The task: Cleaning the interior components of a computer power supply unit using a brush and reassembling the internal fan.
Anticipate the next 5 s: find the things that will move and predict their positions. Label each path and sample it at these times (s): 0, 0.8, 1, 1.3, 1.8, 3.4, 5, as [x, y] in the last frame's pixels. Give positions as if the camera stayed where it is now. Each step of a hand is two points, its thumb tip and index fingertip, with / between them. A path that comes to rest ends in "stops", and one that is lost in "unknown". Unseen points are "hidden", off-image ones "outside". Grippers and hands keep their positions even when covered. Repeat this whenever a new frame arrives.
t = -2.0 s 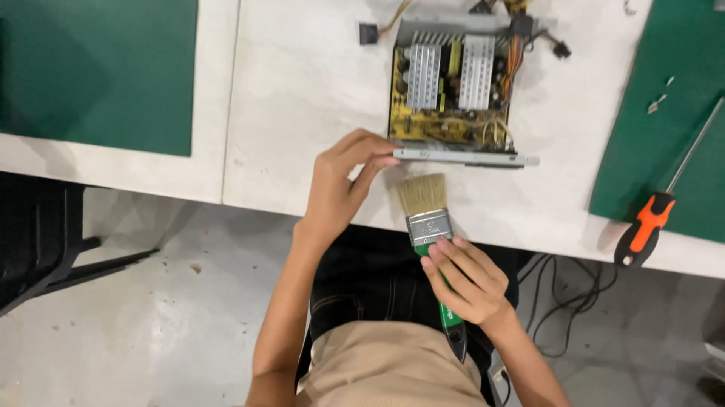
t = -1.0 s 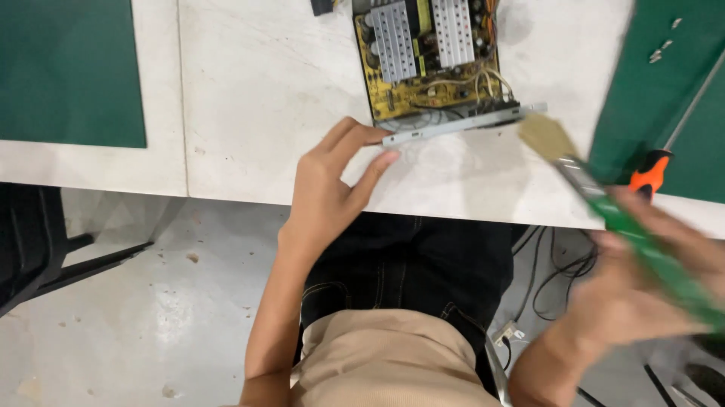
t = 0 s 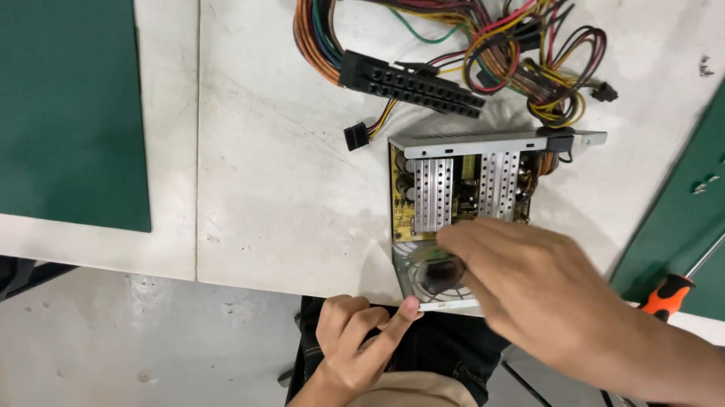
green-handled paintbrush: [436, 271] [394, 267] [416, 261] [415, 264] [457, 293] [547, 282] [481, 303]
left hand: [394, 312]/[413, 300] [411, 316]/[410, 306] [403, 314]/[412, 303] [413, 316]/[412, 306] [417, 315]/[415, 304] [414, 306]/[414, 302] [420, 309]/[415, 298]
right hand: [461, 275]/[438, 255] [420, 264]/[397, 261] [445, 261]/[416, 251] [404, 292]/[406, 255] [469, 288]/[449, 269] [606, 355]/[545, 279] [529, 312]/[486, 284]

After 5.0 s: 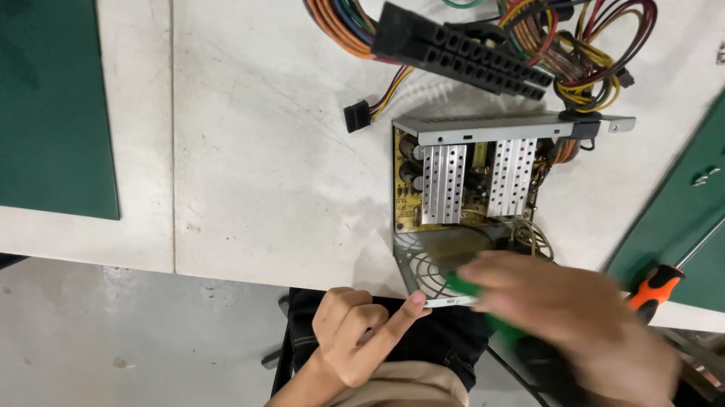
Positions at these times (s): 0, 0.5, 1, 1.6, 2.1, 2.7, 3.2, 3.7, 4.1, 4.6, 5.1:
green-handled paintbrush: [487, 300] [639, 254] [684, 226] [681, 295] [636, 359] [664, 390] [671, 376] [629, 336] [592, 335] [662, 405] outside
open power supply unit with cables: [469, 203] [468, 205] [478, 202] [477, 228] [476, 234] [478, 234] [478, 234] [477, 233] [485, 240] [500, 263] [578, 344]
left hand: [421, 305]/[418, 295] [505, 323]/[509, 298] [492, 296]/[509, 288] [484, 329]/[452, 313] [469, 311]/[451, 312] [469, 308]/[451, 311] [472, 311]/[451, 314] [472, 309]/[450, 314] [475, 307]/[451, 318] [493, 345]/[471, 330] [625, 347]/[532, 354]
right hand: [537, 308]/[494, 280] [642, 244]/[707, 224] [679, 214]/[709, 213] [619, 273]/[646, 264] [588, 342]/[601, 331] [657, 388]/[692, 378] [639, 359]/[680, 364] [613, 337]/[624, 332] [567, 332]/[594, 323] outside outside

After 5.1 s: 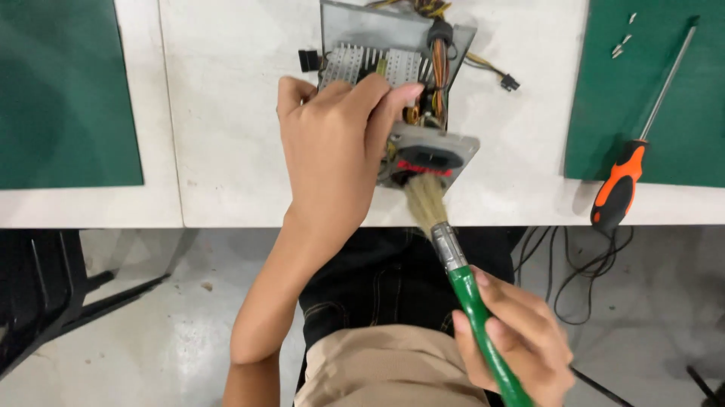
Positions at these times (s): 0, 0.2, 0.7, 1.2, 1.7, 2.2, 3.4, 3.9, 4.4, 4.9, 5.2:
green-handled paintbrush: [471, 301] [473, 273] [459, 302] [476, 296] [443, 300] [511, 240] [517, 234] [401, 311] [405, 287] [425, 285] [448, 278]
open power supply unit with cables: [391, 99] [393, 101] [392, 98] [398, 97] [395, 90] [397, 84] [415, 92] [412, 96] [403, 107] [399, 107] [392, 101]
left hand: [416, 85]/[374, 129] [423, 64]/[381, 108] [425, 44]/[380, 95] [422, 37]/[382, 90] [415, 28]/[380, 83] [448, 88]/[391, 81] [448, 14]/[393, 92] [444, 22]/[446, 130] [441, 42]/[426, 134] [433, 48]/[397, 143] [437, 82]/[403, 147]
right hand: [459, 313]/[496, 318] [456, 290]/[482, 297] [435, 306]/[461, 304] [455, 288]/[478, 291] [427, 297]/[445, 292] [498, 246]/[527, 245] [470, 253]/[488, 259] [372, 331]/[382, 334] [371, 306]/[376, 297] [394, 303]/[401, 280] [419, 309]/[435, 275]

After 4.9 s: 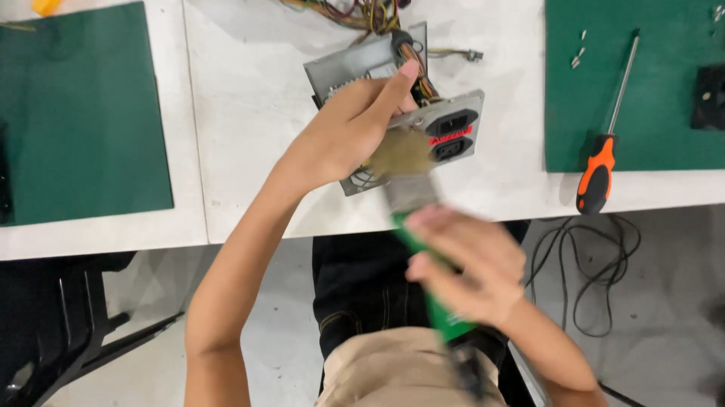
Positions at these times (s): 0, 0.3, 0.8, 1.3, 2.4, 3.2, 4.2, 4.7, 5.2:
green-handled paintbrush: [428, 251] [450, 259] [618, 185] [510, 95] [408, 24] [571, 18] [429, 18] [421, 37] [434, 44]
open power supply unit with cables: [397, 111] [391, 108] [372, 142] [291, 89] [380, 72] [390, 83] [392, 88] [389, 91] [392, 94]
left hand: [417, 65]/[398, 140] [422, 89]/[402, 145] [396, 196]/[392, 197] [271, 144]/[228, 115] [353, 35]/[389, 0] [354, 41]/[398, 14] [359, 44]/[406, 23] [357, 44]/[394, 21] [336, 79]/[327, 81]
right hand: [404, 269]/[408, 248] [427, 289]/[438, 256] [667, 191]/[667, 177] [507, 96]/[544, 83] [442, 45]/[406, 52] [575, 38]/[575, 1] [422, 41]/[419, 29] [413, 53]/[413, 37] [431, 51]/[432, 40]

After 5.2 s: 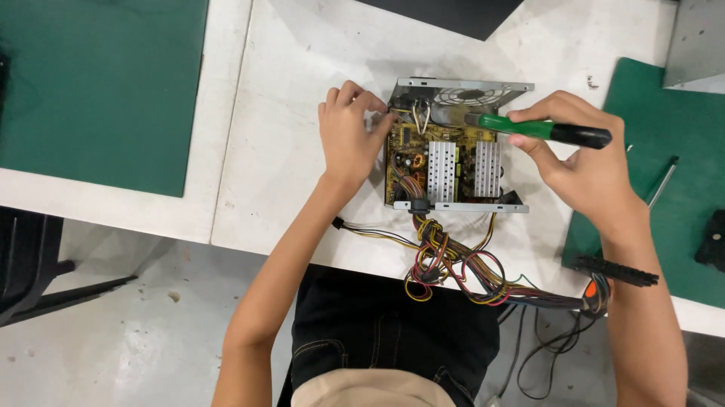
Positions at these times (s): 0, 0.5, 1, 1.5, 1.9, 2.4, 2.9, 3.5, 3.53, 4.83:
green-handled paintbrush: [515, 127] [522, 136] [520, 140] [513, 139] [517, 141] [515, 146] [513, 147] [519, 140] [523, 141] [535, 146]
left hand: [392, 113]/[382, 113] [391, 110]/[385, 107] [373, 116]/[382, 127] [385, 126]/[382, 119] [391, 106]/[392, 108] [383, 101]/[386, 106] [382, 99]/[384, 106] [400, 108]/[394, 106] [400, 107]/[394, 108] [408, 109]/[400, 85]
right hand: [511, 133]/[514, 122] [510, 143]/[520, 133] [504, 147]/[516, 134] [501, 149]/[512, 134] [500, 149]/[510, 134] [498, 153]/[511, 138] [496, 157]/[510, 139] [492, 147]/[501, 133] [494, 146]/[502, 134] [512, 155]/[518, 141]

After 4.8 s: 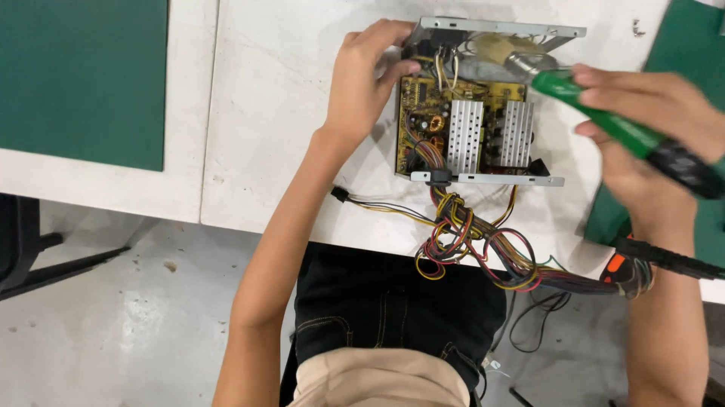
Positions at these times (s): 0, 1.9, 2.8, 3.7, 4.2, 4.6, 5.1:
green-handled paintbrush: [589, 104] [658, 238] [476, 138] [505, 111] [474, 139] [487, 153] [478, 142]
open power supply unit with cables: [469, 107] [448, 159] [460, 148] [473, 168] [482, 166] stops
left hand: [423, 59]/[416, 28] [383, 228]/[352, 146] [401, 142]/[399, 105] [414, 167]/[403, 121] [421, 163]/[410, 126] stops
right hand: [557, 115]/[567, 97] [684, 291]/[702, 219] [466, 170]/[481, 118] [497, 137]/[506, 104] [460, 172]/[467, 161] [479, 174]/[481, 158] [477, 171]/[478, 169]

